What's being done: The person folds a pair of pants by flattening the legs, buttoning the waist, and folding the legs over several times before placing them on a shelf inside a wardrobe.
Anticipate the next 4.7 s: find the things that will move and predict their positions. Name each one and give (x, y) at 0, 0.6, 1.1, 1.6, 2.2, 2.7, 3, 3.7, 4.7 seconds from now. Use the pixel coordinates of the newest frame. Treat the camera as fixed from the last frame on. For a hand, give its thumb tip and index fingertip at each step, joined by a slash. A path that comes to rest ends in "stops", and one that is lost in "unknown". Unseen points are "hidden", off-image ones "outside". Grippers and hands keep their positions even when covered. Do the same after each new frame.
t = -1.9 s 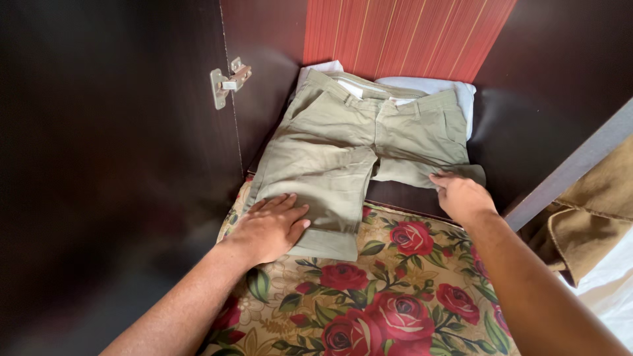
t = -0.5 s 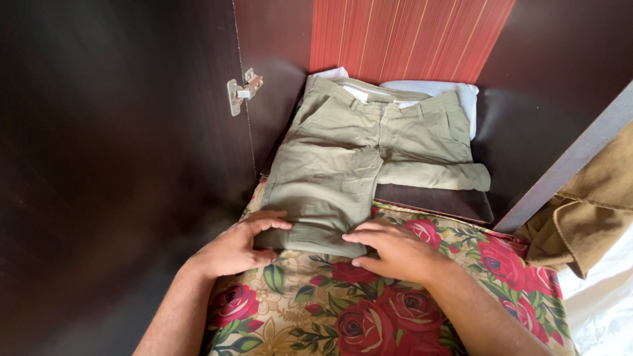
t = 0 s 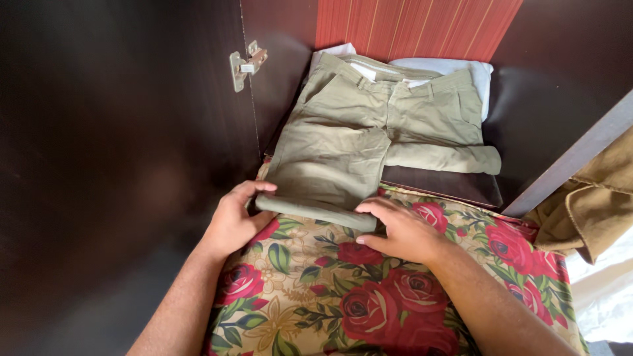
olive green pants: (378, 133) (371, 137) (370, 137) (376, 133) (368, 138) (368, 144) (368, 144) (372, 143) (367, 131)
left hand: (270, 214)/(273, 188) (253, 188)/(245, 175) (255, 193)/(244, 176) (283, 203)/(277, 193) (352, 175)/(336, 149) (333, 179)/(315, 144) (338, 186)/(321, 149) (332, 170)/(321, 146) (269, 173)/(257, 146)
right hand: (360, 241)/(357, 208) (358, 218)/(352, 202) (345, 228)/(345, 205) (346, 232)/(349, 203) (425, 189)/(442, 162) (429, 183)/(446, 161) (426, 179)/(445, 157) (417, 182)/(421, 167) (358, 202)/(351, 189)

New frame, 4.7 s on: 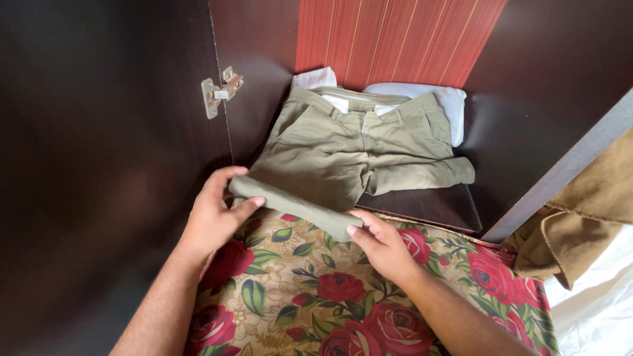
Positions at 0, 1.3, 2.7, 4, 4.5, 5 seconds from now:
left hand: (258, 202)/(245, 174) (248, 188)/(240, 178) (287, 214)/(280, 189) (300, 233)/(300, 199) (300, 234)/(298, 205) (299, 242)/(296, 202)
right hand: (349, 230)/(342, 216) (341, 238)/(341, 222) (346, 226)/(343, 212) (354, 233)/(351, 212) (344, 243)/(336, 218) (369, 233)/(355, 224)

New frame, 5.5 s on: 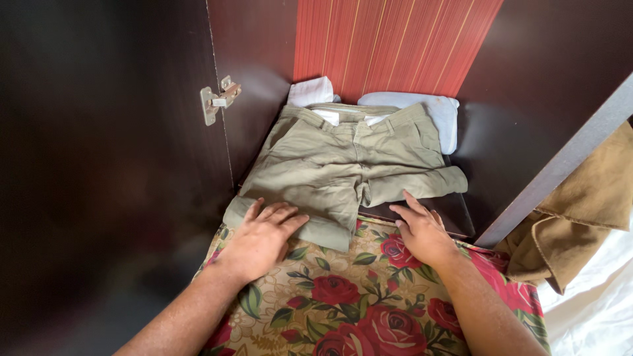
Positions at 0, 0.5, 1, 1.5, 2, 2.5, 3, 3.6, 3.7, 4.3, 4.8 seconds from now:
left hand: (286, 242)/(304, 215) (274, 231)/(295, 209) (268, 229)/(290, 211) (269, 224)/(292, 208) (264, 224)/(280, 209) (269, 207)/(277, 203) (278, 196)/(290, 191) (272, 190)/(276, 174) (274, 187)/(274, 179) (288, 167)/(272, 161) (302, 177)/(294, 175)
right hand: (399, 226)/(392, 208) (397, 228)/(386, 202) (408, 225)/(400, 214) (326, 256)/(325, 217) (327, 254)/(329, 221) (342, 228)/(349, 234) (331, 238)/(334, 208) (353, 210)/(359, 195) (354, 206)/(360, 189) (354, 208)/(353, 195) (337, 225)/(336, 201)

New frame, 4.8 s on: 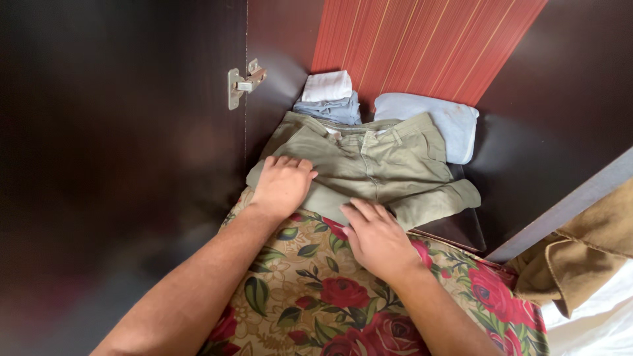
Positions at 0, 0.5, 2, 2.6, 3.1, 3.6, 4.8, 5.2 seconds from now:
olive green pants: (368, 176) (361, 176) (377, 186) (378, 192) (378, 195) (378, 196) stops
left hand: (313, 174)/(305, 171) (319, 183)/(294, 171) (349, 126)/(348, 122) (349, 133)/(352, 124) (352, 136)/(350, 126) (350, 136)/(345, 126) (375, 150)/(378, 152) (378, 145)/(383, 146)
right hand: (347, 228)/(348, 203) (370, 226)/(351, 197) (432, 138)/(431, 136) (424, 151)/(430, 141) (445, 148)/(460, 133) (445, 151)/(463, 142) (389, 152)/(392, 146) (386, 152)/(388, 147)

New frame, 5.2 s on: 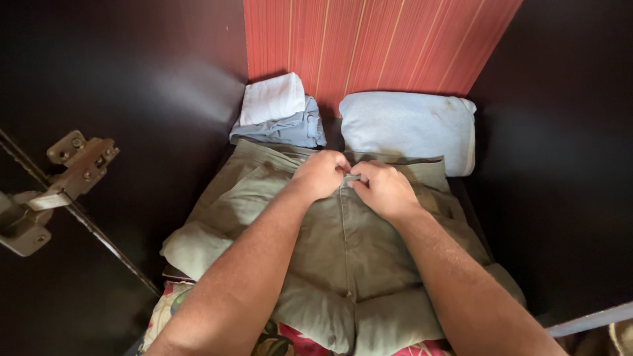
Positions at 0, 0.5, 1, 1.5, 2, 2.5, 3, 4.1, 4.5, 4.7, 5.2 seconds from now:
left hand: (341, 171)/(347, 169) (338, 177)/(348, 175) (337, 181)/(349, 175) (341, 172)/(347, 170) (345, 174)/(343, 170) (343, 173)/(344, 169) (344, 172)/(349, 167) (337, 173)/(337, 171) (335, 171)/(341, 172) (338, 179)/(340, 180) (342, 184)/(329, 172)

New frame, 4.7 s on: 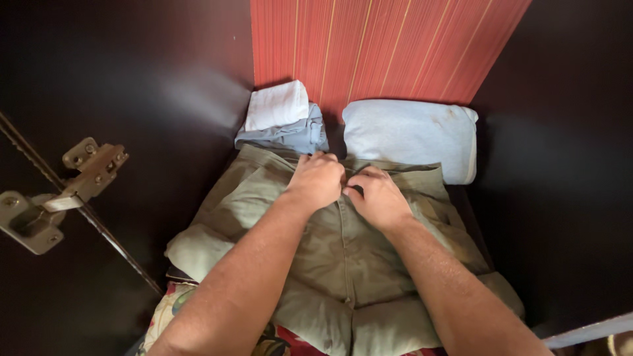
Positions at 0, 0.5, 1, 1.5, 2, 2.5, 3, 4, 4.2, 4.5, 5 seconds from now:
olive green pants: (345, 255) (345, 254) (341, 252) (342, 251) (340, 248) (342, 237) (345, 251) (339, 261) (341, 259) (342, 256) (339, 263)
left hand: (339, 182)/(341, 184) (343, 187)/(330, 175) (349, 189)/(329, 176) (332, 179)/(339, 176) (330, 179)/(323, 168) (307, 178)/(295, 172) (309, 288)/(287, 260) (350, 306)/(344, 289) (346, 310)/(348, 288) (345, 314)/(346, 301) (344, 316)/(344, 290)
right hand: (347, 193)/(350, 186) (354, 188)/(352, 185) (353, 188)/(349, 183) (353, 189)/(348, 181) (354, 188)/(354, 177) (362, 197)/(361, 183) (373, 312)/(392, 263) (430, 307)/(431, 287) (435, 307)/(432, 290) (436, 305)/(431, 290) (388, 331)/(395, 285)

